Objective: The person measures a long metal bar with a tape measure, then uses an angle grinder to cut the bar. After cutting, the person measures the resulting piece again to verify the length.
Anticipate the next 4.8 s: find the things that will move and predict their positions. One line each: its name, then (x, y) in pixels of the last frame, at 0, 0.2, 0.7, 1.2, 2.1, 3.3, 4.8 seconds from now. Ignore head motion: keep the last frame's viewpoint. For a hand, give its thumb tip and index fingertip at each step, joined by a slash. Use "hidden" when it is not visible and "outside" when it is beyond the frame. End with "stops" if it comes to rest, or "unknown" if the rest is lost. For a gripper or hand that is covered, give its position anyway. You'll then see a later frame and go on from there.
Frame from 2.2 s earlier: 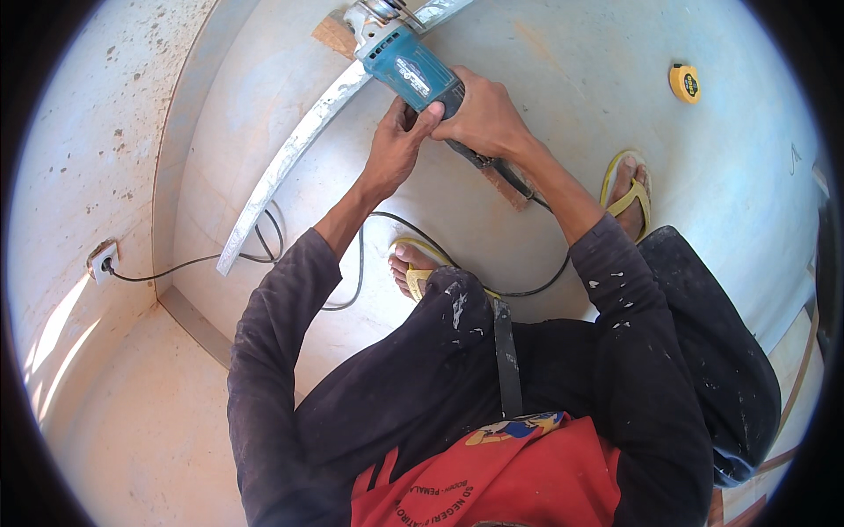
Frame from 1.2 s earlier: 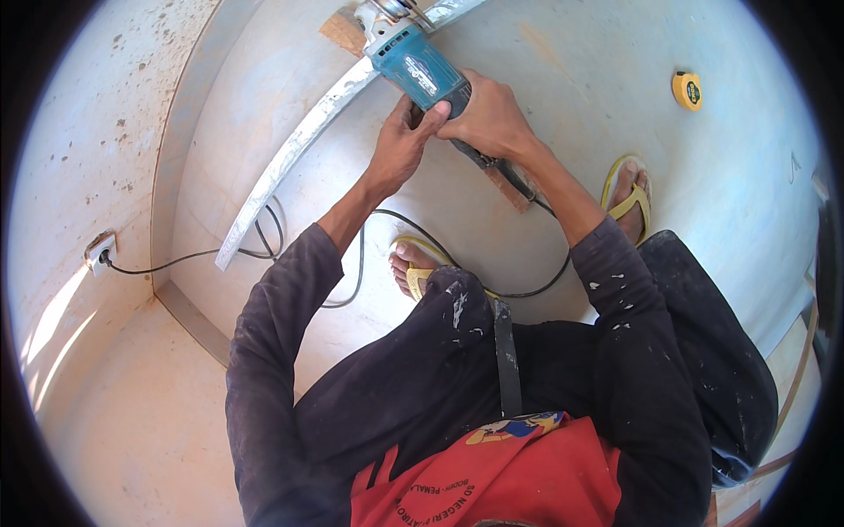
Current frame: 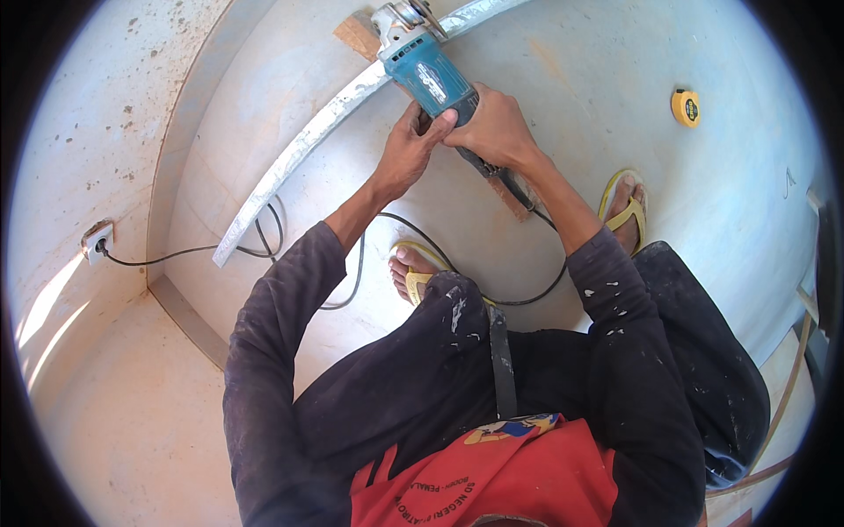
left hand: (454, 111)/(448, 99) (454, 111)/(449, 99) (454, 111)/(448, 99) (453, 111)/(447, 99) (453, 111)/(448, 99) (452, 110)/(448, 100) (362, 115)/(334, 105)

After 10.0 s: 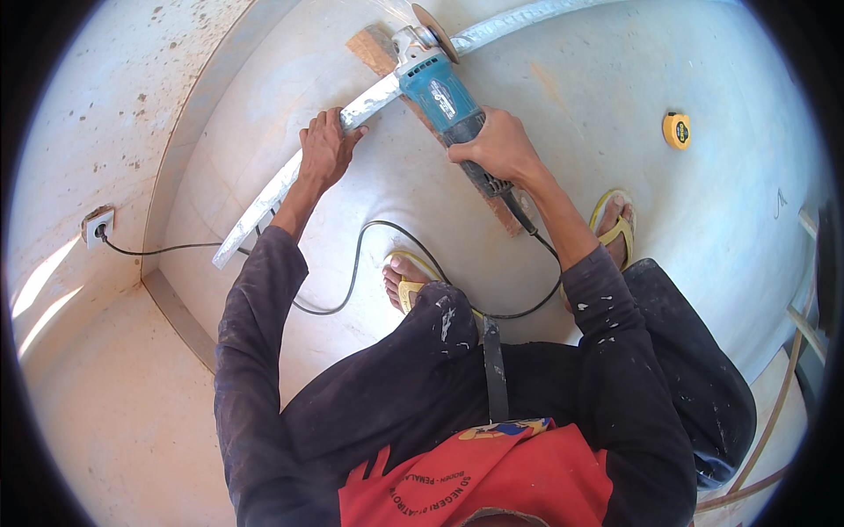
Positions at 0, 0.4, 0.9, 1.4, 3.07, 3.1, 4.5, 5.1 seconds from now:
left hand: (363, 128)/(341, 114) (362, 127)/(341, 114) (363, 126)/(342, 115) (360, 124)/(340, 117) (343, 139)/(338, 121) (343, 138)/(338, 120) (344, 139)/(351, 131) (343, 142)/(357, 129)

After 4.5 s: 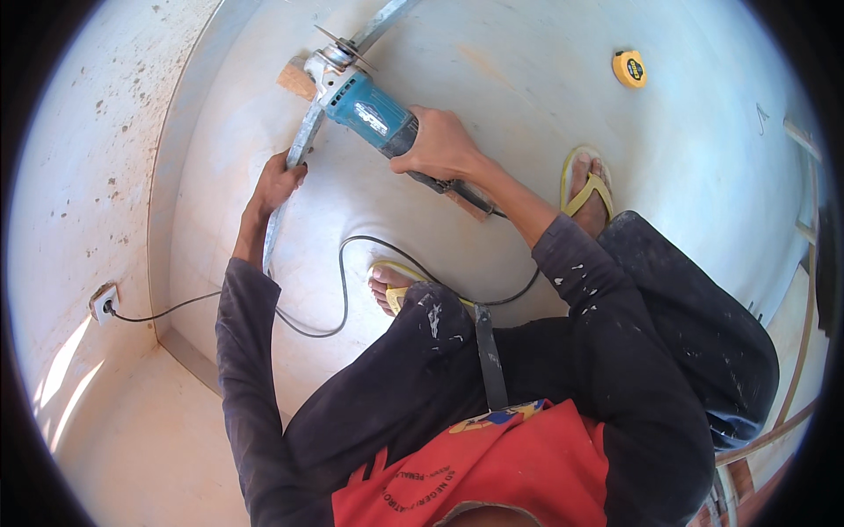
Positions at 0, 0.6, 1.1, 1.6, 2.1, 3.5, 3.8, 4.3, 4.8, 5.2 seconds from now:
left hand: (302, 169)/(308, 159) (301, 173)/(313, 156) (304, 173)/(317, 160) (311, 148)/(307, 156) (306, 149)/(302, 161) (296, 144)/(286, 169) stops

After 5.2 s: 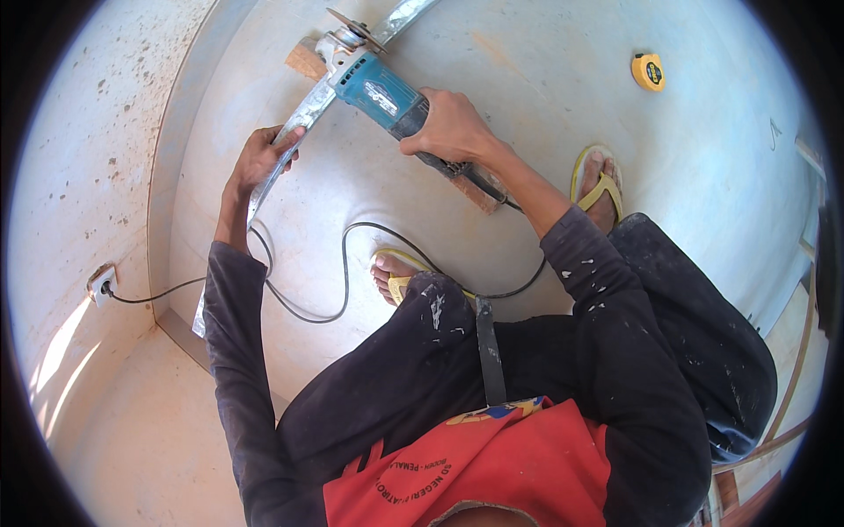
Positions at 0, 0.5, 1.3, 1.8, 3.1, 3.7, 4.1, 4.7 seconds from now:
teal angle grinder: (378, 92) (379, 92) (381, 90) (382, 89) (429, 50) (427, 45) (406, 32) (435, 43)
silver metal bar: (310, 108) (310, 108) (312, 106) (312, 106) (300, 104) (273, 175) stops
left hand: (305, 127)/(295, 151) (307, 128)/(295, 151) (308, 126)/(297, 149) (308, 125)/(298, 149) (314, 131)/(289, 110) (481, 149)/(477, 118) (436, 130)/(393, 94) (442, 135)/(390, 90)
right hand: (409, 145)/(420, 117) (409, 145)/(422, 116) (407, 144)/(421, 116) (409, 143)/(423, 115) (435, 109)/(440, 77) (446, 128)/(420, 94) (451, 40)/(397, 52) (487, 48)/(436, 39)

